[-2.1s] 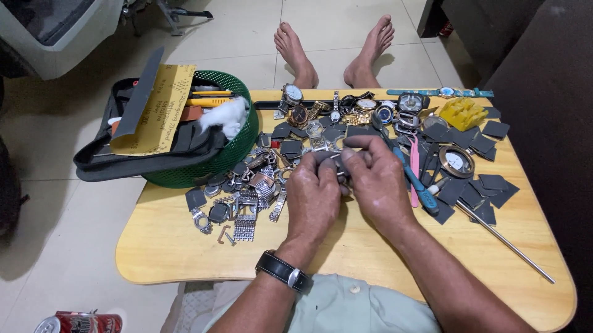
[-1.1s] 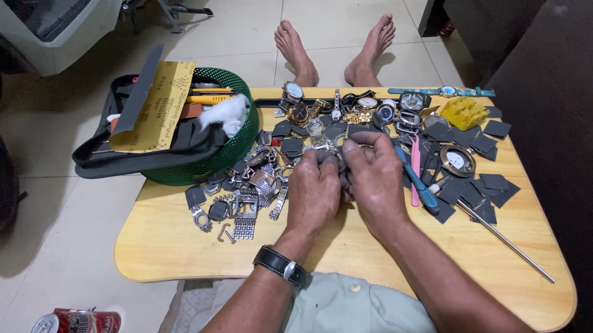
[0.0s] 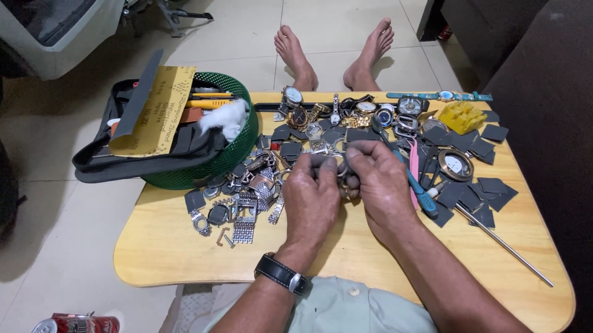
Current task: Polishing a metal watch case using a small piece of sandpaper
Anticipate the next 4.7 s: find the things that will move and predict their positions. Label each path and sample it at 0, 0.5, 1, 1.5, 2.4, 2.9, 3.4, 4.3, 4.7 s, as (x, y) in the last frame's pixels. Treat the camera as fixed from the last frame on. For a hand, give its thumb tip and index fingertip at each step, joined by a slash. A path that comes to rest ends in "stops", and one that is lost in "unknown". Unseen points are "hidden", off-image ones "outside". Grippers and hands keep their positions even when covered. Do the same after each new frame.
silver metal watch case: (340, 168) (339, 165) (350, 175) (342, 174) (356, 178) (355, 177) (358, 177) (354, 173) (351, 173)
left hand: (328, 163)/(332, 163) (332, 163)/(336, 161) (342, 170)/(346, 170) (336, 167)/(327, 153) (346, 173)/(354, 178) (341, 172)/(349, 175) (348, 171)/(354, 176) (349, 170)/(341, 160) (339, 166)/(341, 167)
right hand: (352, 151)/(352, 146) (354, 153)/(354, 150) (348, 147)/(351, 147) (344, 156)/(346, 148) (351, 152)/(356, 146) (353, 158)/(353, 150) (355, 156)/(357, 147) (357, 148)/(363, 141) (357, 152)/(361, 143)

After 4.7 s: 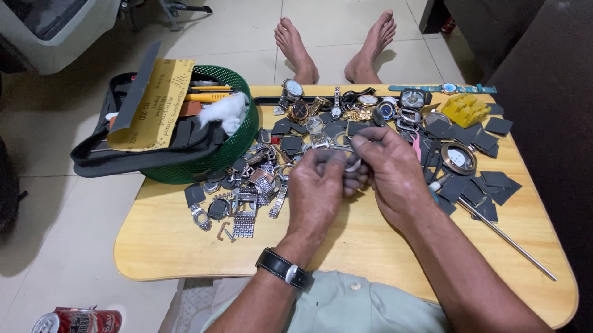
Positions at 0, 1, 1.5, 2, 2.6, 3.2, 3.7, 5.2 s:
small dark sandpaper piece: (355, 148) (359, 144) (344, 154) (356, 150) (366, 155) (366, 154) (363, 152) (361, 150)
left hand: (339, 155)/(342, 157) (344, 159)/(349, 160) (336, 163)/(345, 161) (343, 160)/(349, 159) (349, 161)/(357, 168) (348, 164)/(360, 170) (345, 163)/(357, 171) (351, 167)/(349, 160)
right hand: (358, 141)/(362, 133) (364, 135)/(369, 128) (348, 148)/(356, 139) (358, 143)/(362, 133) (370, 141)/(373, 132) (372, 142)/(374, 132) (368, 147)/(372, 139) (361, 140)/(365, 137)

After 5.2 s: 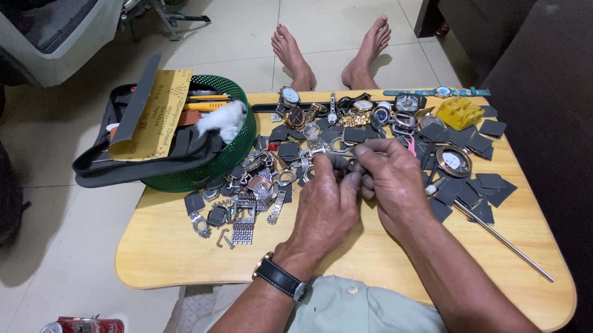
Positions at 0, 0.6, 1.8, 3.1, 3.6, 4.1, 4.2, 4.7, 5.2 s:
silver metal watch case: (354, 169) (352, 175) (346, 176) (352, 181) stops
small dark sandpaper piece: (358, 158) (352, 160) (352, 166) (349, 171) (350, 176) (352, 168) (349, 169) stops
left hand: (348, 175)/(346, 169) (342, 175)/(336, 160) (336, 171)/(337, 158) (338, 181)/(330, 155) (332, 174)/(325, 150) (340, 177)/(345, 171) (337, 175)/(343, 168) (340, 176)/(338, 160) (336, 174)/(334, 156)
right hand: (358, 149)/(362, 145) (356, 153)/(360, 147) (354, 160)/(358, 148) (351, 163)/(350, 154) (354, 163)/(355, 147) (354, 160)/(359, 150) (350, 161)/(355, 153) (350, 162)/(352, 158) (350, 160)/(352, 146)

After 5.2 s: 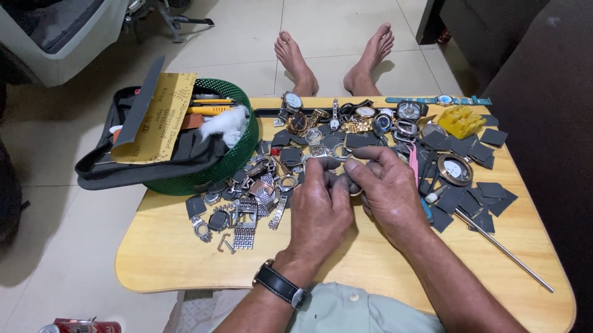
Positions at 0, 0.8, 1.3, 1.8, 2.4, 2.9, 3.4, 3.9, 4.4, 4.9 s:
silver metal watch case: (353, 187) (356, 186) (342, 183) (340, 179) (346, 182) (351, 187) (349, 187) (352, 189) (349, 185) (341, 178)
small dark sandpaper piece: (349, 173) (356, 173) (347, 182) (344, 176) (349, 176) (351, 179) (349, 178) (344, 173) (347, 175) (344, 185)
left hand: (339, 180)/(337, 162) (342, 180)/(336, 158) (332, 178)/(335, 167) (326, 180)/(338, 174) (331, 176)/(330, 160) (338, 180)/(333, 157) (339, 180)/(330, 160) (342, 185)/(335, 158) (334, 178)/(337, 160) (328, 172)/(336, 169)
right hand: (353, 166)/(355, 152) (356, 164)/(358, 154) (346, 176)/(350, 156) (349, 173)/(355, 154) (348, 170)/(354, 153) (349, 173)/(347, 162) (352, 173)/(344, 161) (346, 169)/(345, 161) (346, 170)/(349, 157) (340, 183)/(345, 161)

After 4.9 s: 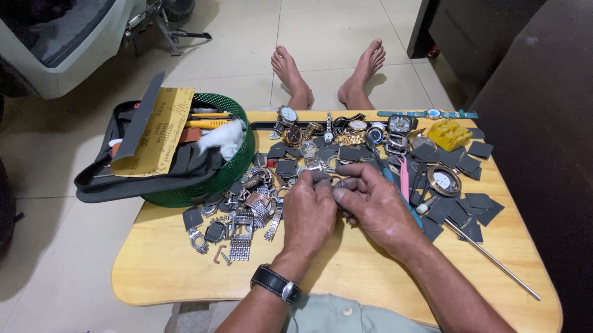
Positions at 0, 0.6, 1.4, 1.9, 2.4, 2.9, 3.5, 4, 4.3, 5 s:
silver metal watch case: (335, 190) (335, 191) (337, 191) (351, 198) (336, 190) (335, 183) (346, 191) (345, 195) (329, 181) (328, 183)
small dark sandpaper piece: (337, 196) (338, 189) (341, 186) (338, 181) (341, 193) (340, 184) (339, 177) (342, 183) (336, 187) (334, 186)
left hand: (322, 184)/(330, 181) (328, 187)/(337, 185) (324, 185)/(321, 168) (336, 192)/(334, 168) (326, 182)/(332, 179) (330, 183)/(337, 184) (333, 186)/(329, 173) (333, 191)/(330, 172) (325, 185)/(331, 168) (330, 184)/(337, 189)
right hand: (334, 194)/(338, 173) (339, 185)/(345, 167) (342, 179)/(342, 165) (342, 175)/(339, 168) (342, 185)/(343, 166) (342, 179)/(348, 164) (345, 172)/(346, 163) (340, 178)/(342, 165) (334, 182)/(341, 164) (333, 180)/(342, 166)

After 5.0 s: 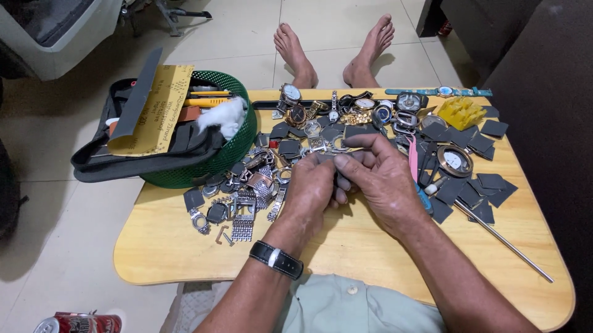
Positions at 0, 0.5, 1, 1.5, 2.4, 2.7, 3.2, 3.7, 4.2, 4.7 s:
silver metal watch case: (332, 161) (337, 164) (352, 168) (353, 170) (351, 162) (353, 165) (344, 164) stops
small dark sandpaper piece: (338, 164) (340, 160) (347, 153) (347, 157) (355, 152) (355, 153) (347, 156) stops
left hand: (333, 163)/(341, 168) (333, 166)/(341, 166) (342, 166)/(350, 161) (340, 164)/(344, 161) (352, 170)/(348, 164) (350, 174)/(354, 167) (340, 167)/(347, 162) (336, 167)/(348, 169) (329, 168)/(344, 167) (343, 163)/(349, 166)
right hand: (337, 157)/(347, 144) (344, 153)/(352, 139) (350, 143)/(354, 139) (350, 148)/(355, 143) (359, 141)/(362, 136) (357, 145)/(361, 140) (348, 151)/(352, 143) (356, 147)/(353, 144) (357, 149)/(354, 146) (359, 151)/(356, 146)

